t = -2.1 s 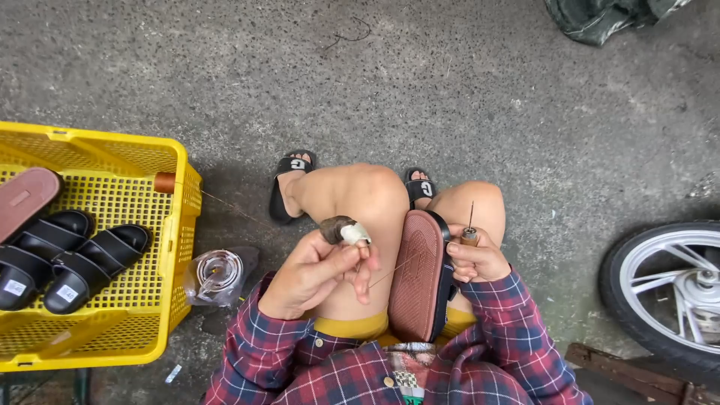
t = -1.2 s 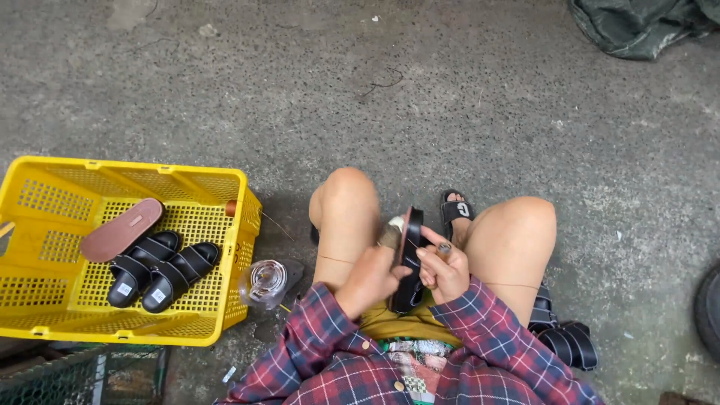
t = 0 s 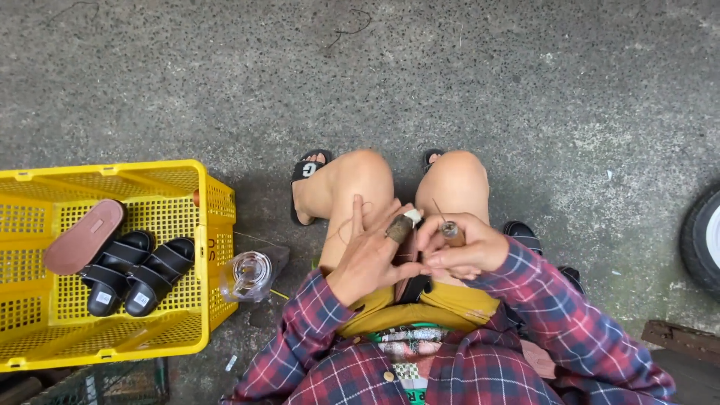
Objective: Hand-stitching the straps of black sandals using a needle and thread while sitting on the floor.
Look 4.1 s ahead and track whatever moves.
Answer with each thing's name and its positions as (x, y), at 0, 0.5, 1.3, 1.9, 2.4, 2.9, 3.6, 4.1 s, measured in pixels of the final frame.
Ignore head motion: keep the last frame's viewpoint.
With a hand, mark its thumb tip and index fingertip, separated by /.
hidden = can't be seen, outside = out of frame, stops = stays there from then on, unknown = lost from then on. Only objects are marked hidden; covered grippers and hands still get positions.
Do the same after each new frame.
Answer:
black sandal with pink sole: (411, 261) (425, 259) (419, 258) (407, 245) (400, 241) (403, 241) (416, 237) (416, 237)
wooden-handled stitching awl: (451, 232) (454, 240) (457, 251) (450, 241) (442, 238) (446, 240) (443, 267) (449, 263)
brown thread: (423, 261) (504, 263) (397, 251) (363, 248) (336, 246) (399, 235) (392, 225) (428, 253)
left hand: (425, 270)/(415, 216) (437, 280)/(428, 226) (415, 271)/(404, 204) (423, 260)/(411, 208) (396, 261)/(378, 270) (403, 249)/(399, 247) (371, 201)/(352, 214) (417, 259)/(403, 272)
right hand: (431, 262)/(420, 246) (592, 244)/(586, 219) (448, 261)/(423, 249) (442, 253)/(423, 242) (430, 248)/(420, 240) (435, 249)/(422, 241) (448, 272)/(439, 262) (443, 266)/(433, 260)

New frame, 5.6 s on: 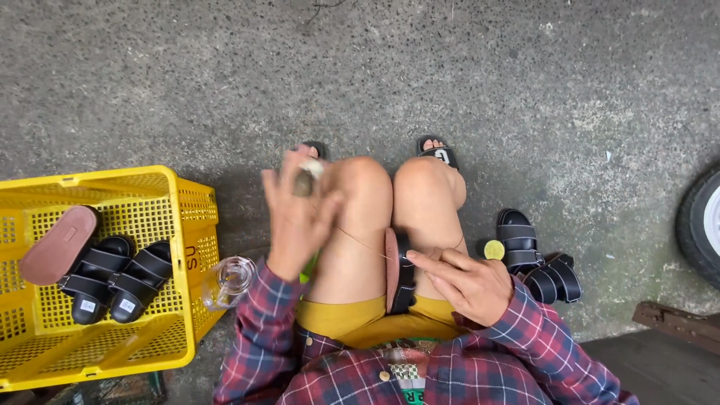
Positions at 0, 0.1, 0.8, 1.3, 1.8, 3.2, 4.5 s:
wooden-handled stitching awl: (441, 261) (439, 262) (428, 247) (429, 254) (462, 252) (677, 226) (461, 254)
brown thread: (362, 243) (367, 246) (344, 253) (325, 259) (408, 254) (489, 236) (410, 238)
left hand: (341, 198)/(329, 174) (389, 258)/(367, 201) (404, 271)/(385, 226) (377, 277)/(378, 276) (386, 255)/(374, 240) (355, 269)/(349, 255) (327, 169)/(334, 211)
right hand: (434, 271)/(408, 256) (435, 272)/(408, 258) (414, 255)/(396, 245) (420, 267)/(405, 257) (462, 268)/(446, 262) (719, 208)/(705, 194) (439, 280)/(441, 277)

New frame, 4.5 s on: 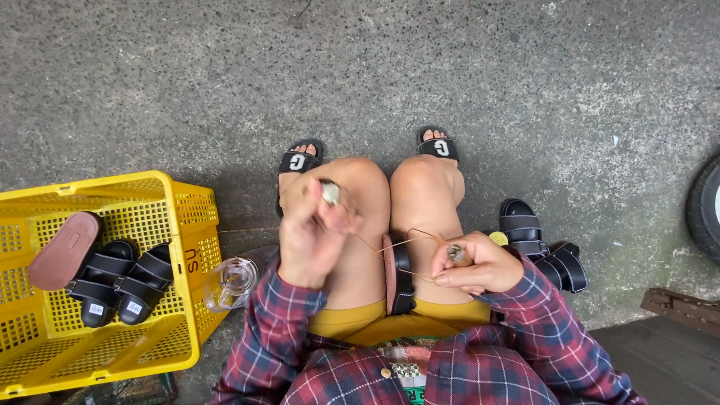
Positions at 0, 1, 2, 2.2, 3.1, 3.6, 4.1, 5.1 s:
wooden-handled stitching awl: (457, 255) (437, 255) (426, 244) (428, 251) (486, 249) (532, 232) (441, 273) (439, 262)
brown thread: (405, 241) (428, 219) (428, 219) (428, 219) (433, 254) (442, 246) (405, 257) (407, 260)
left hand: (315, 176)/(324, 218) (394, 289)/(389, 232) (410, 275)/(390, 235) (397, 282)/(374, 255) (378, 252)/(357, 262) (408, 264)/(398, 251) (399, 285)/(372, 298) (342, 170)/(352, 204)
right hand: (435, 282)/(438, 279) (439, 265)/(406, 255) (419, 258)/(397, 249) (419, 266)/(401, 253) (488, 259)/(456, 243) (519, 247)/(518, 220) (433, 281)/(427, 265) (421, 281)/(421, 276)

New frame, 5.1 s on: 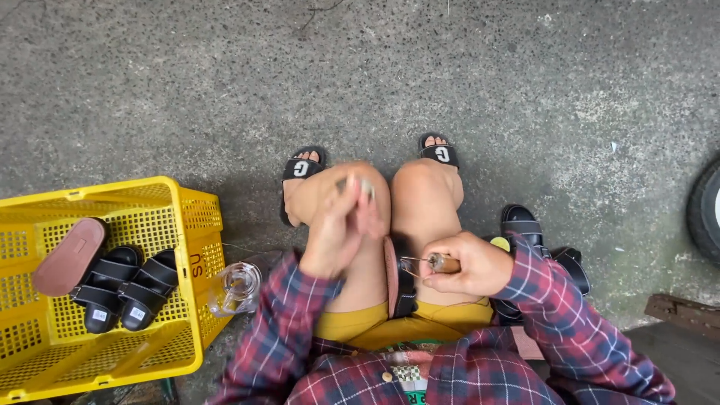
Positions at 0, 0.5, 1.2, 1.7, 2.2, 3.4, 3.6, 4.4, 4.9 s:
black sandal with pink sole: (401, 276) (405, 275) (396, 251) (396, 250) (396, 250) (397, 249) (398, 249) (398, 237) (395, 245)
wooden-handled stitching awl: (442, 263) (436, 253) (465, 299) (476, 287) (441, 275) (430, 280) (433, 277) (470, 283) (441, 290)
brown thread: (411, 261) (373, 263) (332, 264) (371, 273) (327, 266) (314, 289) (324, 281) (433, 270) (411, 277)
left hand: (348, 172)/(357, 205) (396, 276)/(374, 266) (398, 291)/(371, 294) (322, 255)/(301, 229) (405, 292)/(395, 240) (375, 292)/(379, 293) (389, 288)/(383, 285) (423, 283)/(397, 297) (399, 296)/(376, 308)
right hand: (424, 282)/(425, 277) (416, 267)/(413, 259) (447, 315)/(433, 279) (472, 294)/(454, 286) (436, 286)/(409, 272) (421, 283)/(407, 278) (423, 283)/(406, 274) (459, 285)/(446, 274) (437, 291)/(425, 283)

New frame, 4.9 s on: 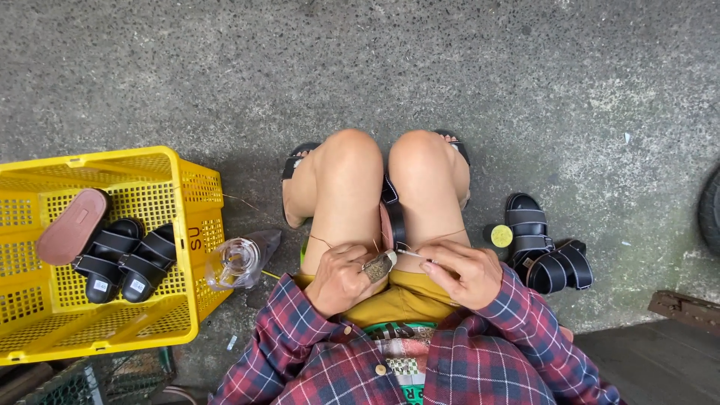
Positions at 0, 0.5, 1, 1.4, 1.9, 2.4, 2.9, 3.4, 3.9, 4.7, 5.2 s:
black sandal with pink sole: (391, 217) (391, 217) (391, 217) (388, 224) (388, 220) (381, 228) (390, 227) stops
wooden-handled stitching awl: (434, 264) (530, 215) (418, 237) (431, 243) (423, 231) (412, 270) (421, 264) (448, 285) (451, 299) (657, 225) (428, 293)
brown thread: (403, 249) (414, 254) (353, 222) (377, 229) (408, 239) (439, 250) (379, 258) (399, 259) (434, 257) (460, 242) (352, 230)
left hand: (390, 267)/(367, 279) (353, 256)/(356, 260) (272, 115)/(281, 139) (376, 242)/(359, 197) (397, 256)/(385, 212) (357, 309)/(357, 304) (382, 273)/(376, 270) (355, 235)/(340, 245) (397, 274)/(371, 286) (351, 277)/(341, 282) (307, 156)/(307, 170)
right hand: (430, 265)/(418, 257) (541, 222)/(517, 204) (400, 246)/(394, 232) (426, 251)/(398, 240) (416, 244)/(396, 238) (397, 276)/(388, 263) (414, 269)/(399, 260) (452, 295)/(435, 282) (440, 301)/(424, 291) (686, 207)/(671, 191) (409, 300)/(407, 297)

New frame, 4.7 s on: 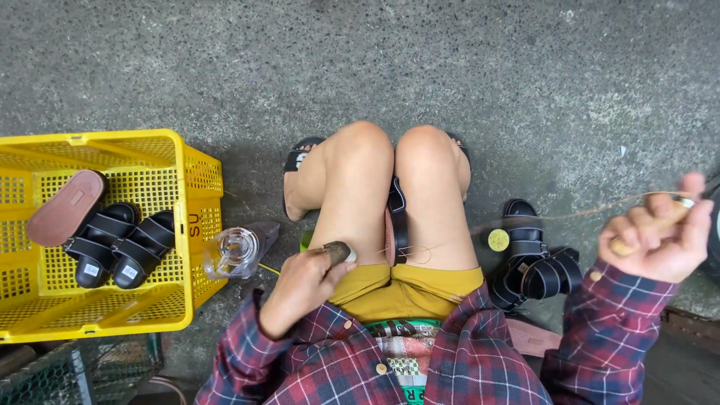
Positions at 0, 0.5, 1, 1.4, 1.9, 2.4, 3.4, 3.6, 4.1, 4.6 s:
wooden-handled stitching awl: (658, 223) (431, 285) (438, 252) (438, 249) (427, 273) (423, 275) (461, 281) (441, 286) (533, 246) (437, 301)
brown thread: (467, 234) (358, 219) (378, 249) (257, 185) (304, 256) (380, 266) (415, 287) (409, 282) (445, 258) (389, 272)
left hand: (355, 267)/(343, 273) (317, 144)/(317, 157) (367, 232)/(355, 190) (399, 276)/(390, 225) (371, 297)/(360, 294) (375, 271)/(372, 272) (405, 292)/(380, 301) (385, 301)/(363, 307) (367, 283)/(350, 284) (338, 201)/(343, 220)
right hand: (686, 206)/(673, 189) (411, 292)/(410, 289) (433, 259)/(406, 246) (433, 261)/(403, 254) (412, 280)/(403, 266) (413, 281)/(399, 274) (448, 287)/(437, 276) (433, 288)/(424, 281) (539, 249)/(516, 244) (419, 312)/(420, 309)

